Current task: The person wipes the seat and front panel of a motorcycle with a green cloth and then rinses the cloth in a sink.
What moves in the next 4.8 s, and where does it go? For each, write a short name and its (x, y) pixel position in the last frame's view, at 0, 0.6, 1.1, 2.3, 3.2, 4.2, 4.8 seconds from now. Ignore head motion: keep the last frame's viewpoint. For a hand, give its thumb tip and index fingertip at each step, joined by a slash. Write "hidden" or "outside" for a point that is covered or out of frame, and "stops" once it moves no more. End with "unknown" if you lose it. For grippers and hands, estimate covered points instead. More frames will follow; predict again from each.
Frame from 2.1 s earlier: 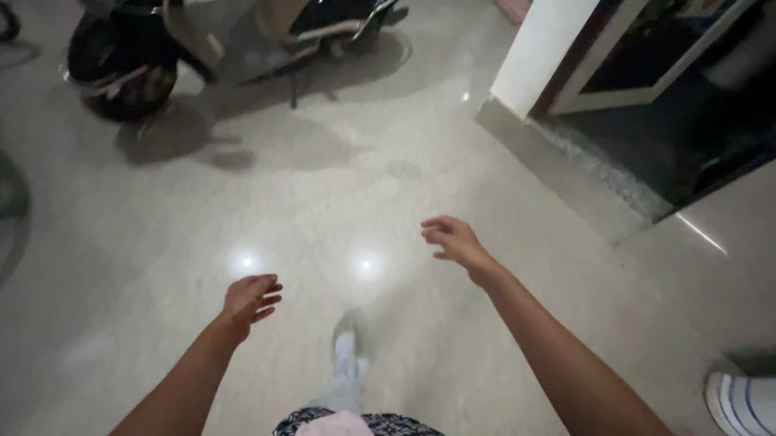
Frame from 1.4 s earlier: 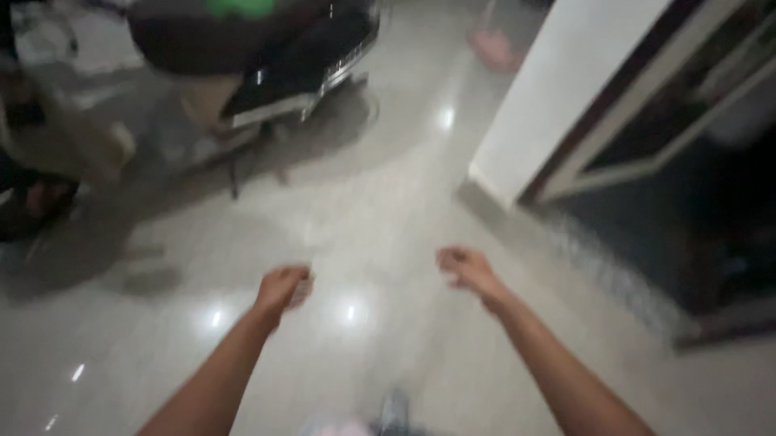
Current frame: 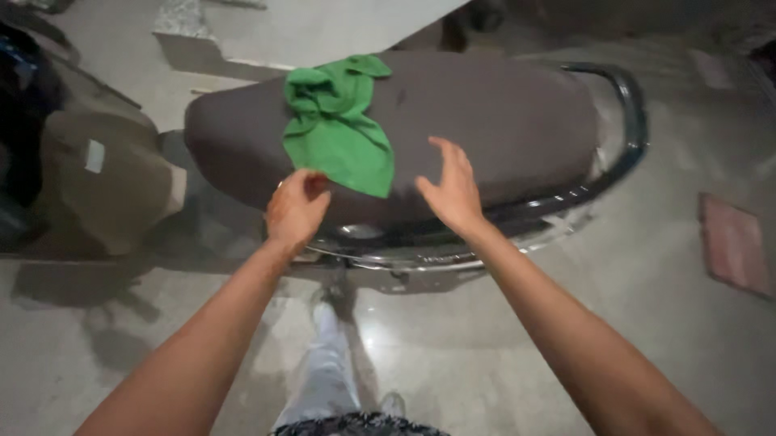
green cloth: (337, 124) (345, 139) (441, 110) (532, 139) (439, 149) (486, 91) (359, 88)
left hand: (327, 191)/(320, 174) (303, 98)/(291, 70) (433, 61)/(421, 29) (389, 44)/(382, 20) (355, 74)/(349, 43) (328, 53)/(322, 26) (329, 22)/outside
right hand: (422, 181)/(435, 139) (307, 105)/(306, 64) (455, 70)/(458, 37) (556, 130)/(572, 104) (468, 127)/(470, 114) (495, 97)/(509, 74) (343, 61)/(348, 54)

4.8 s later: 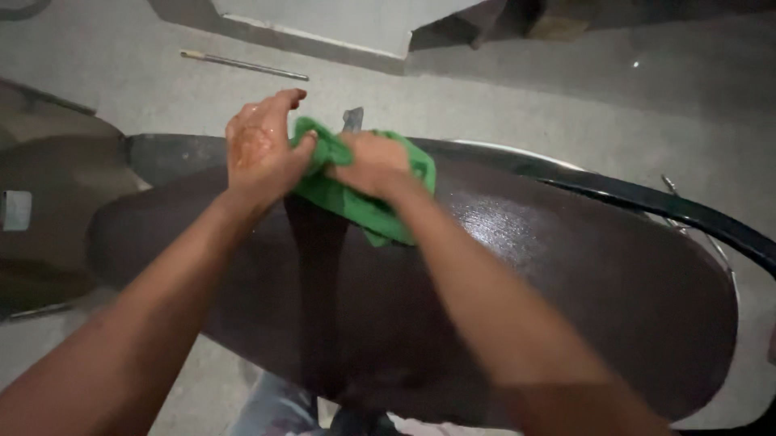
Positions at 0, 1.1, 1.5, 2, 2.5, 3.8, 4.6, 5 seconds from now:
green cloth: (361, 188) (314, 155) (512, 158) (176, 231) (293, 318) (486, 351) outside (694, 430)
left hand: (308, 138)/(300, 96) (248, 95)/(242, 76) (291, 92)/(291, 74) (243, 73)/(239, 49) (260, 175)/(254, 148) (307, 282)/(314, 250) (464, 326)/(468, 289) (530, 327)/(536, 291)
right hand: (334, 174)/(348, 147) (316, 165)/(318, 152) (501, 158)/(518, 155) (216, 232)/(204, 201) (349, 359)/(338, 316) (525, 369)/(570, 418) outside (673, 402)/(658, 397)

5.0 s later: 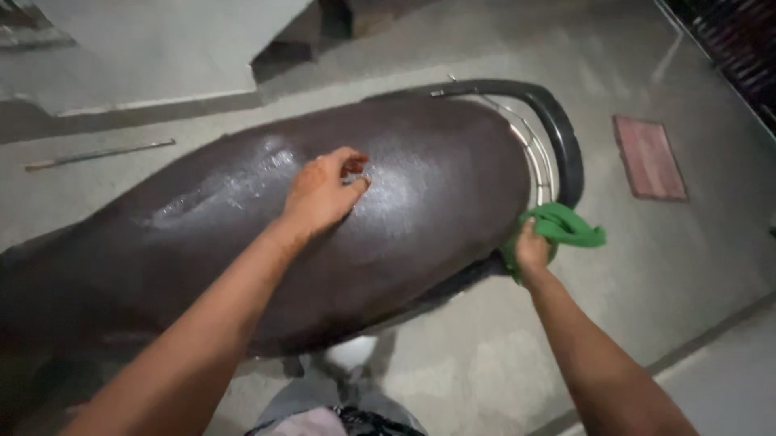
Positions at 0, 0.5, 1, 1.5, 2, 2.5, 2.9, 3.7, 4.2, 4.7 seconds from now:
green cloth: (553, 233) (565, 122) (456, 83) (508, 169) (405, 241) (330, 282) (310, 281) (140, 154) hidden outside
left hand: (366, 180)/(363, 158) (377, 139)/(369, 122) (388, 146)/(371, 130) (405, 144)/(388, 129) (343, 192)/(325, 175) (156, 376)/(133, 361) (148, 361)/(120, 345) outside unknown
right hand: (530, 220)/(529, 228) (536, 143)/(577, 126) (473, 98)/(459, 74) (522, 215)/(475, 193) (412, 268)/(361, 259) (335, 328)/(275, 313) (338, 303)/(282, 274) (133, 88)/(106, 92) unknown

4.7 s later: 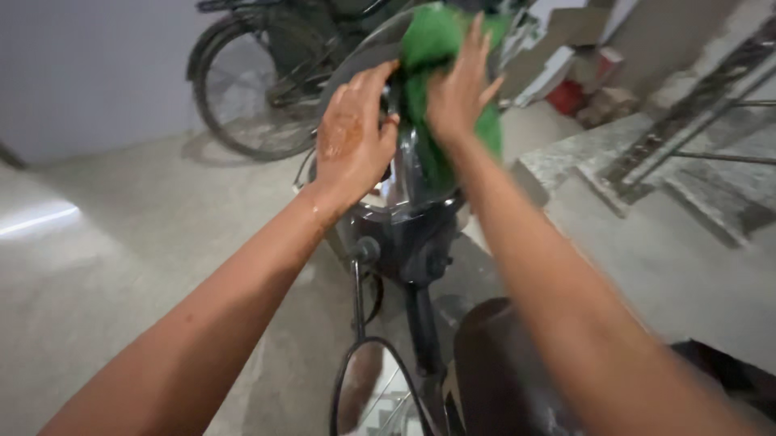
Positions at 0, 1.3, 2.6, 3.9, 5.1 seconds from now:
green cloth: (446, 91) (365, 132) (408, 85) (345, 284) (385, 424)
left hand: (389, 117)/(390, 63) (265, 111)/(253, 64) (359, 26)/outside (378, 58)/(391, 8) (372, 187)/(397, 172)
right hand: (442, 76)/(473, 21) (370, 115)/(334, 38) (344, 120)/(353, 80) (357, 297)/(403, 280) (408, 421)/(450, 428)

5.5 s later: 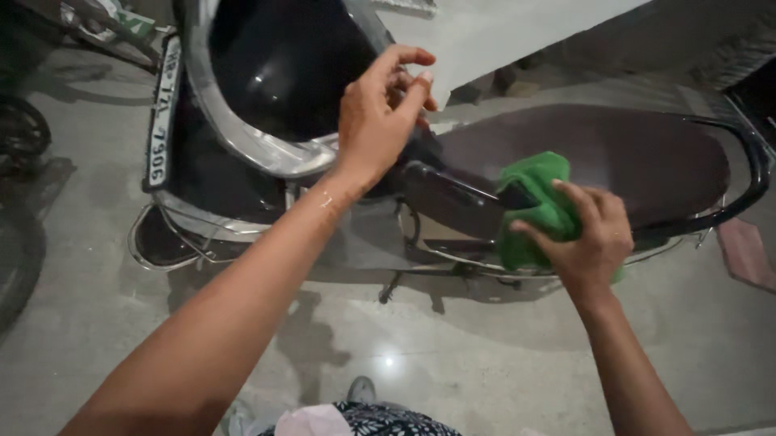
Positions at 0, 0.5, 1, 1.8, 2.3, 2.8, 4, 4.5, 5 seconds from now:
green cloth: (540, 212) (331, 133) (234, 159) (244, 66) (192, 104) (196, 104) (170, 92) (159, 170) (198, 89)
left hand: (430, 74)/(432, 59) (105, 52)/(112, 35) outside outside outside outside outside outside outside
right hand: (517, 225)/(563, 186) (341, 94)/(355, 74) (184, 146)/(156, 129) (198, 28)/(204, 17) (176, 107)/(179, 62) (190, 116)/(191, 57) (167, 106)/(181, 69) (132, 200)/(151, 165) (181, 97)/(180, 78)

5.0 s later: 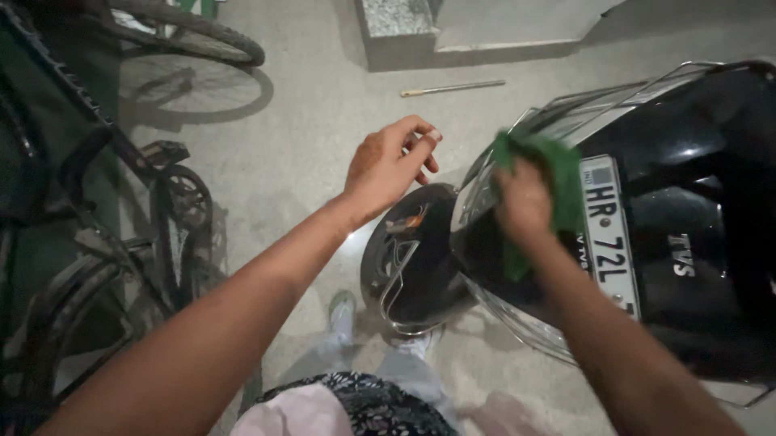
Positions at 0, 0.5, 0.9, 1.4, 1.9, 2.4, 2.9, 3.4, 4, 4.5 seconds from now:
green cloth: (540, 188) (574, 350) (576, 376) outside outside outside outside outside outside outside
left hand: (437, 136)/(438, 139) (461, 153)/(461, 158) (540, 178)/(536, 179) outside outside outside outside outside outside outside
right hand: (506, 196)/(497, 168) (570, 388)/(548, 357) (570, 420)/(569, 365) outside outside outside outside outside outside outside

